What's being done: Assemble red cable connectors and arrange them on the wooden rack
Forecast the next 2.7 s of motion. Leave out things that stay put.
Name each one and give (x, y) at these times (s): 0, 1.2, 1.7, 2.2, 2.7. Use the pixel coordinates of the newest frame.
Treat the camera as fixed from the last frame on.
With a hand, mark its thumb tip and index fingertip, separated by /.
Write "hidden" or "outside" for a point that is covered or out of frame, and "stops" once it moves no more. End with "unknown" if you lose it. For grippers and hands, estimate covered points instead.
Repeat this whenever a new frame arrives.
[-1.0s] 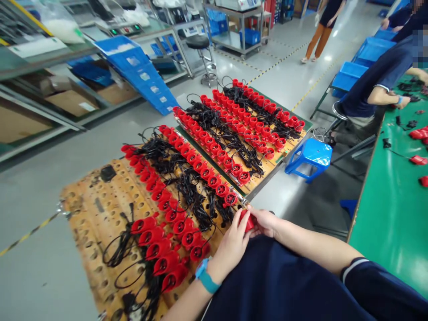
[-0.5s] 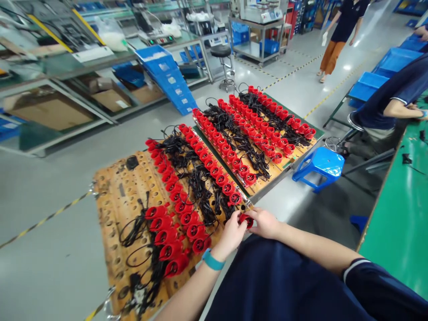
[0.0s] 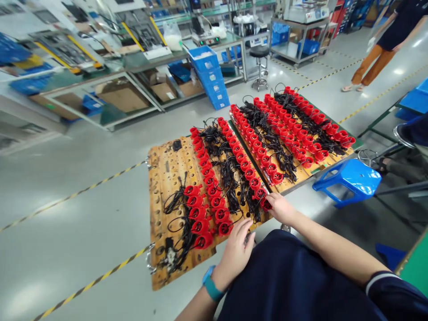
left hand: (251, 234)/(253, 223) (192, 203)/(186, 205) (190, 186)/(181, 188) (196, 184)/(190, 183) (241, 215)/(253, 212)
right hand: (269, 209)/(264, 201) (271, 218)/(273, 204) (296, 238)/(298, 228) (266, 212)/(267, 201) (258, 196)/(261, 193)

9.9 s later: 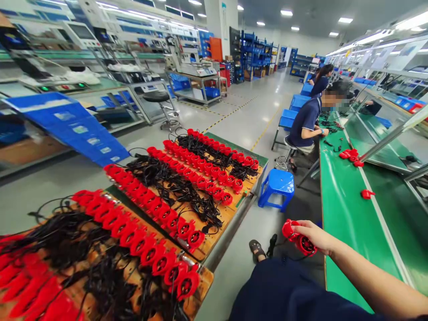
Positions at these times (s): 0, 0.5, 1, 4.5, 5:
bunch of red connectors with cables: (299, 237) (276, 218) (263, 204) (21, 320) hidden
right hand: (291, 226)/(289, 231) (270, 211)/(270, 215) (255, 198)/(248, 200) (42, 296)/(53, 295) (328, 246)/(329, 243)

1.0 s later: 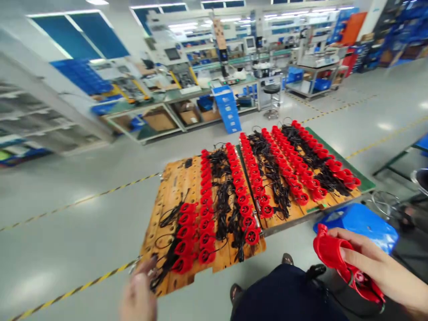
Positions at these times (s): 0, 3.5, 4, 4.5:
bunch of red connectors with cables: (344, 263) (188, 196) hidden hidden
left hand: (153, 269)/(162, 249) (179, 198)/(180, 199) unknown
right hand: (337, 249)/(322, 237) (195, 194)/(197, 196) outside outside

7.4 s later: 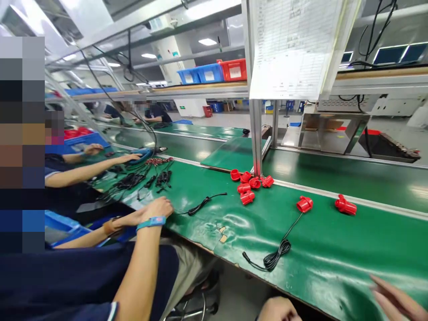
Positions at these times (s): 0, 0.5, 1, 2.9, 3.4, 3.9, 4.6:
bundle of black cables with stators: hidden hidden hidden (221, 192) (221, 192) (221, 192) (215, 199)
left hand: (267, 272)/(267, 268) (238, 191)/(244, 196) (267, 198)/(270, 195) (302, 278)/(303, 270) (205, 197)/(195, 181) (206, 201)/(197, 193) (197, 220)/(203, 207)

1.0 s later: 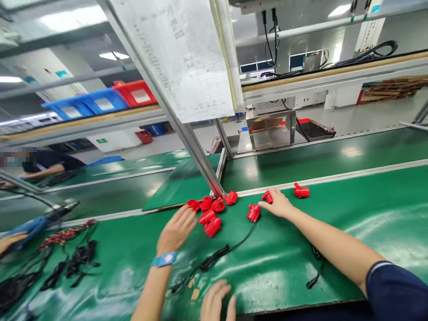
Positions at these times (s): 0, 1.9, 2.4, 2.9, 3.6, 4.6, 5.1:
bundle of black cables with stators: hidden (173, 238) (173, 238) (173, 238) (168, 249) (167, 265) (221, 276)
left hand: (232, 217)/(236, 211) (285, 280)/(285, 270) (160, 249)/(137, 237) (162, 254)/(146, 250) (154, 287)/(159, 265) (151, 274)/(145, 257) (188, 288)/(188, 262)

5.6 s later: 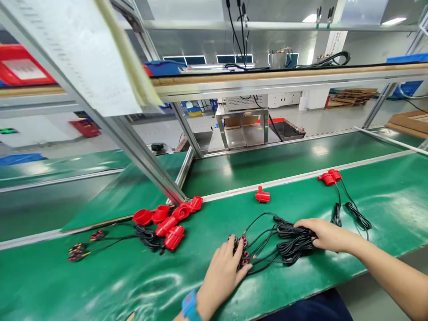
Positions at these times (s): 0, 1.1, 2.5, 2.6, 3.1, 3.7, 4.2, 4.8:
red plastic connector housing: (262, 195) (223, 214) (233, 238) (239, 239) (254, 236) (249, 232) (252, 237) (254, 236)
bundle of black cables with stators: (284, 243) (279, 201) (281, 189) stops
round stator with black cable: hidden hidden (251, 200) (266, 195) (274, 198) (279, 204) (257, 235) (257, 233)
left hand: (247, 264)/(243, 240) (237, 211)/(219, 203) (243, 236)/(232, 235) (249, 237)/(237, 234) (262, 235)/(255, 226) (257, 232)/(249, 222) (254, 238)/(253, 226) (257, 237)/(256, 225)
right hand: (318, 239)/(292, 228) (296, 207)/(289, 196) (246, 203)/(250, 203) (269, 190)/(270, 189) (281, 197)/(275, 196) (279, 213)/(274, 200) (257, 240)/(253, 232) (258, 236)/(254, 234)

